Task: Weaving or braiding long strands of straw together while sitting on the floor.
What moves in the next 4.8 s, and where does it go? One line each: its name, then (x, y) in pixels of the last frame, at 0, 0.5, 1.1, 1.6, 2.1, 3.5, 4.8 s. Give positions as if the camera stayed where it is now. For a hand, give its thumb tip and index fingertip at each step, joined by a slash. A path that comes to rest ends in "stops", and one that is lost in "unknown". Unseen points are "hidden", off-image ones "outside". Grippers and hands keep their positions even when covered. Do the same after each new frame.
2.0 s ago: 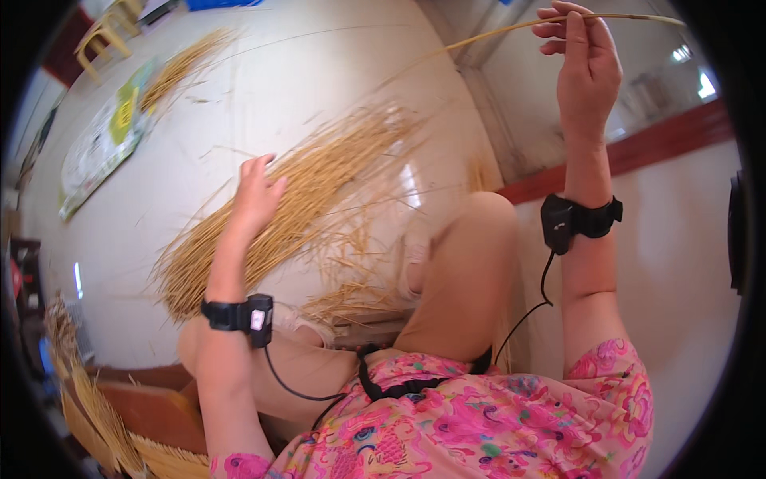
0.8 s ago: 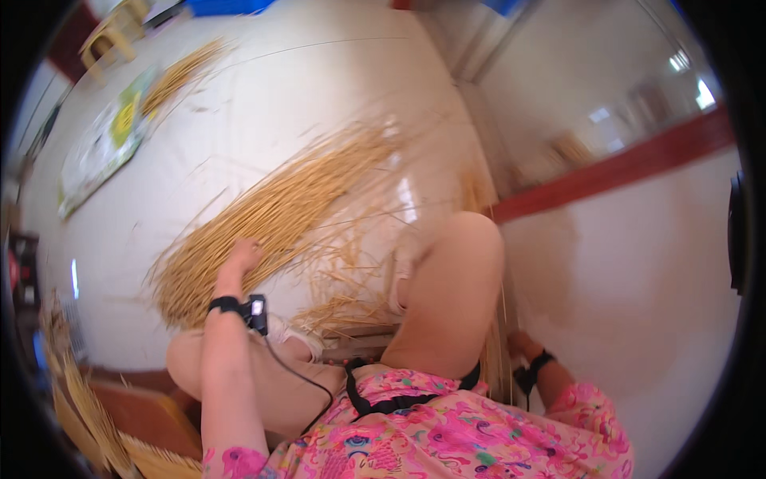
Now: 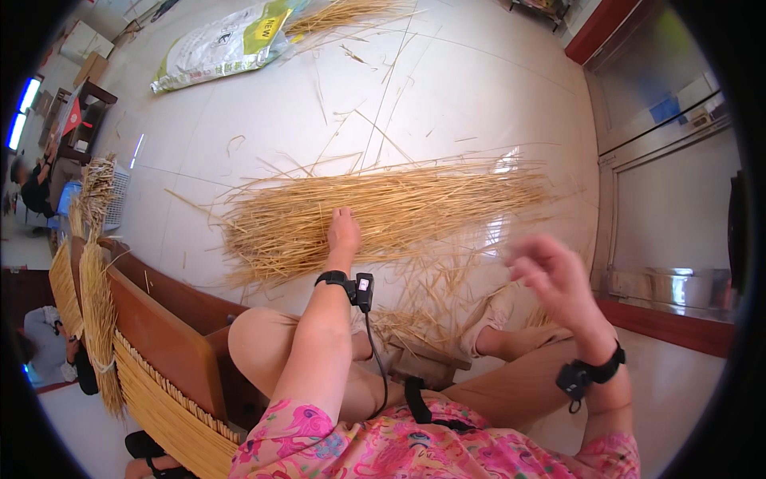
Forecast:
long straw stalk: hidden hidden hidden (553, 179) (541, 185) (548, 173) (514, 176)
left hand: (354, 221)/(350, 214) (344, 217)/(344, 213) (333, 191)/(332, 187) (449, 221)/(450, 217) (464, 203)/(466, 209) (481, 245)/(485, 245) (479, 242)/(483, 244)
right hand: (530, 256)/(523, 248) (485, 272)/(485, 258) (482, 259)/(485, 245) (492, 214)/(483, 203) (497, 213)/(494, 216) (537, 187)/(526, 192) (502, 215)/(489, 205)

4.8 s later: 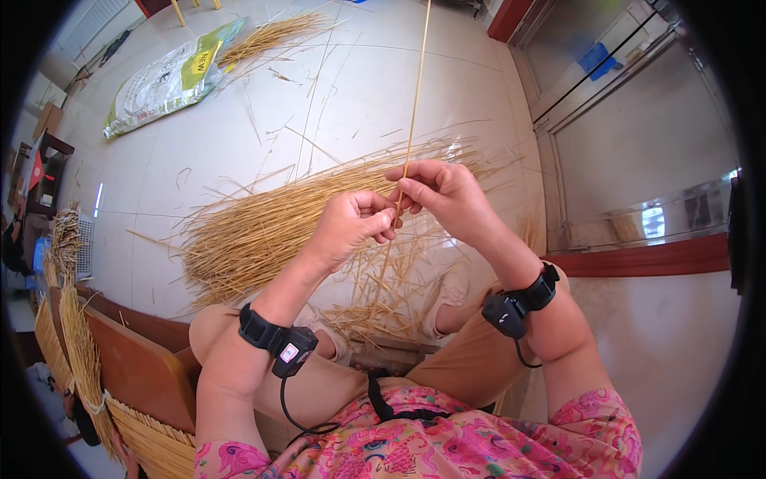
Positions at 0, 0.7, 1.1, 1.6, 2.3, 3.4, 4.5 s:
long straw stalk: (409, 146) (416, 146) (427, 142) (429, 141) (405, 155) (399, 151) (464, 131)
left hand: (390, 215)/(396, 216) (378, 204)/(382, 207) (386, 208)/(393, 209) (380, 194)/(381, 194) (393, 211)/(396, 212) (388, 209)/(397, 206) (396, 232)/(402, 238)
right hand: (403, 182)/(391, 178) (403, 182)/(393, 178) (415, 172)/(404, 170) (413, 163)/(405, 168) (399, 183)/(385, 189) (395, 192)/(391, 199) (468, 123)/(449, 129)

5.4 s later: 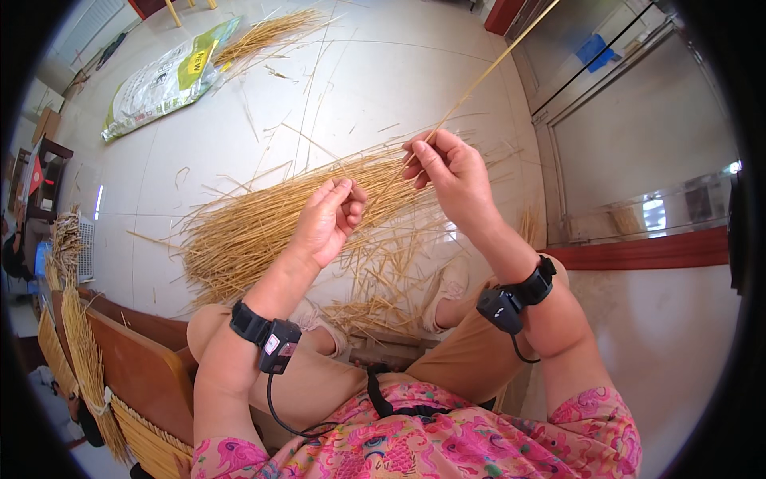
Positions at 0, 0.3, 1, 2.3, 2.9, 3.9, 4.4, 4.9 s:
long straw stalk: (436, 131) (467, 118) (430, 130) (427, 133) (436, 127) (441, 128) (434, 128) (452, 116)
left hand: (351, 181)/(355, 186) (363, 220)/(363, 226) (387, 219)/(392, 221) (375, 213)/(380, 214) (390, 220)/(398, 222) (383, 234)/(381, 239) (385, 222)/(389, 230) (382, 245)/(379, 246)
right hand: (418, 143)/(409, 151) (465, 111)/(451, 118) (424, 137)/(417, 148) (416, 142)/(407, 150) (431, 132)/(417, 142) (445, 126)/(420, 133) (431, 135)/(411, 143) (449, 125)/(429, 129)

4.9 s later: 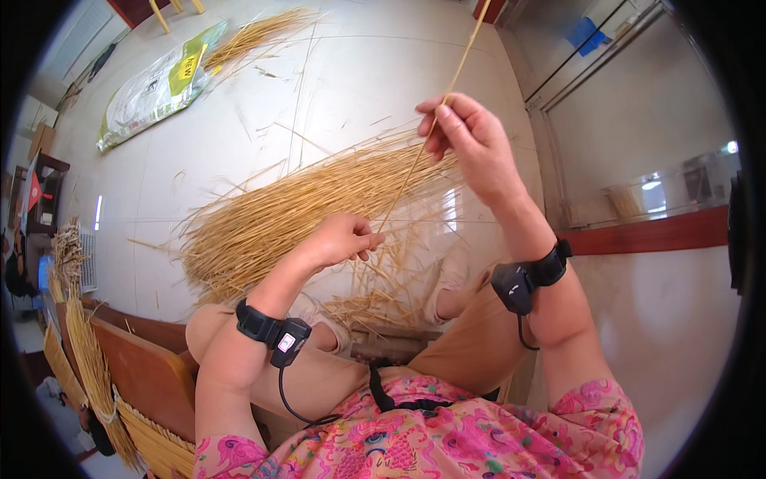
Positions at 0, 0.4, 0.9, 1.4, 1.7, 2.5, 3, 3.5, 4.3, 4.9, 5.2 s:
long straw stalk: (442, 105) (617, 201) hidden hidden hidden hidden hidden hidden hidden hidden hidden
long straw stalk: hidden hidden hidden hidden hidden hidden (371, 134) (418, 135) (453, 109) (507, 95) (502, 93)
left hand: (379, 239)/(376, 240) (342, 224)/(335, 214) (339, 236)/(333, 224) (319, 227)/(317, 233) (318, 245)/(314, 244) (284, 233)/(283, 225) (268, 215)/(268, 213) (307, 197)/(312, 189) (268, 160)/(285, 172) (294, 193)/(297, 206) (370, 231)/(367, 208)
right hand: (439, 115)/(419, 120) (615, 207)/(613, 197) (487, 419)/(490, 416) (500, 374)/(502, 372) (586, 242)/(576, 234) (393, 226)/(399, 214) (384, 209)/(394, 200) (359, 171)/(355, 165) (478, 83)/(465, 97) (552, 73)/(538, 83) (535, 72)/(520, 81)

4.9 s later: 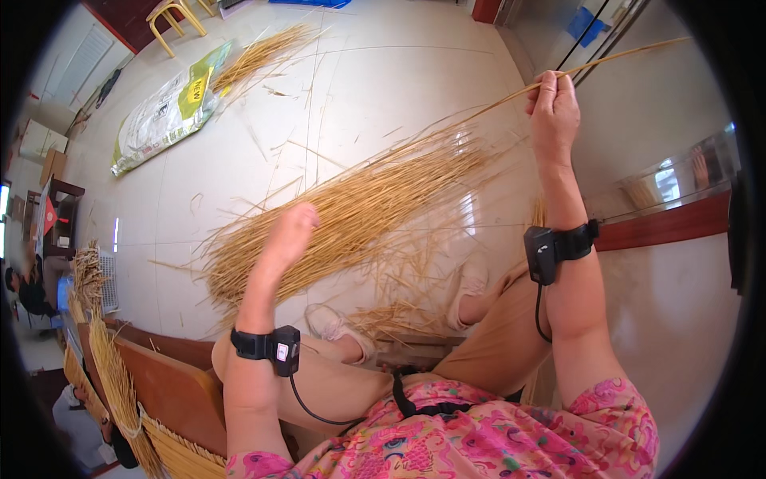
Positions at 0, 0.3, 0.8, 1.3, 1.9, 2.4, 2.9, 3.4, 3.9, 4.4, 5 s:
long straw stalk: (509, 98) (504, 97) (472, 108) (481, 115) (439, 130) (413, 145) (421, 142) (456, 115) (419, 138) (416, 142) (423, 137)
left hand: (312, 211)/(315, 223) (388, 243)/(383, 221) (351, 207)/(358, 213) (299, 193)/(307, 196) (386, 224)/(382, 212) (367, 196)/(369, 194) (306, 170)/(314, 172) (374, 241)/(379, 237) (369, 208)/(370, 202) (365, 212)/(367, 211) (320, 187)/(324, 189)
right hand: (549, 72)/(538, 83) (533, 73)/(519, 83) (499, 79)/(489, 90) (516, 80)/(504, 92) (444, 119)/(432, 130) (392, 165)/(382, 170) (406, 152)/(395, 162) (460, 106)/(447, 112) (411, 145)/(405, 154) (405, 151)/(401, 161) (422, 135)/(412, 143)

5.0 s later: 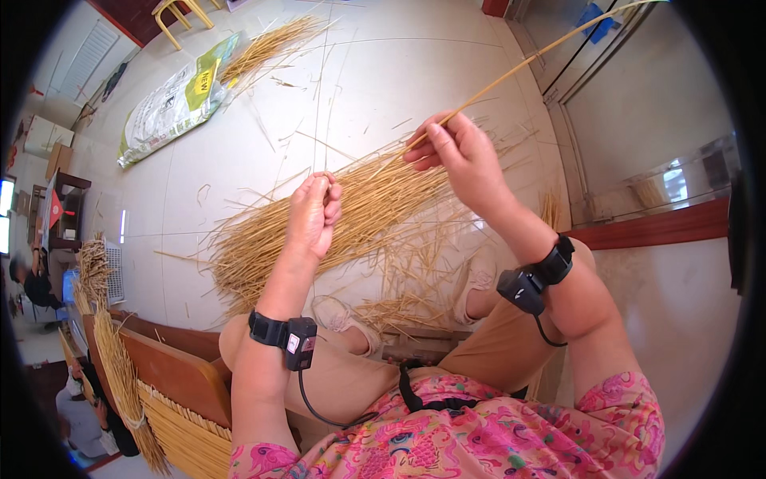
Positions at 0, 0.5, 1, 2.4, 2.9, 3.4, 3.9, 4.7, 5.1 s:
long straw stalk: (433, 127) (440, 129) (414, 149) (419, 147) (413, 151) (418, 150) (456, 113) (613, 242) hidden
left hand: (327, 177)/(331, 179) (378, 204)/(383, 199) (379, 213)/(383, 209) (367, 199)/(373, 200) (387, 210)/(393, 214) (367, 196)/(373, 201) (358, 208)/(357, 210) (379, 260)/(379, 245) (351, 265)/(350, 253)
right hand: (432, 125)/(422, 133) (445, 117)/(433, 128) (400, 170)/(399, 176) (409, 158)/(405, 167) (400, 174)/(400, 181) (395, 179)/(391, 182) (461, 107)/(455, 113) (603, 297)/(603, 292) (527, 397)/(534, 388)

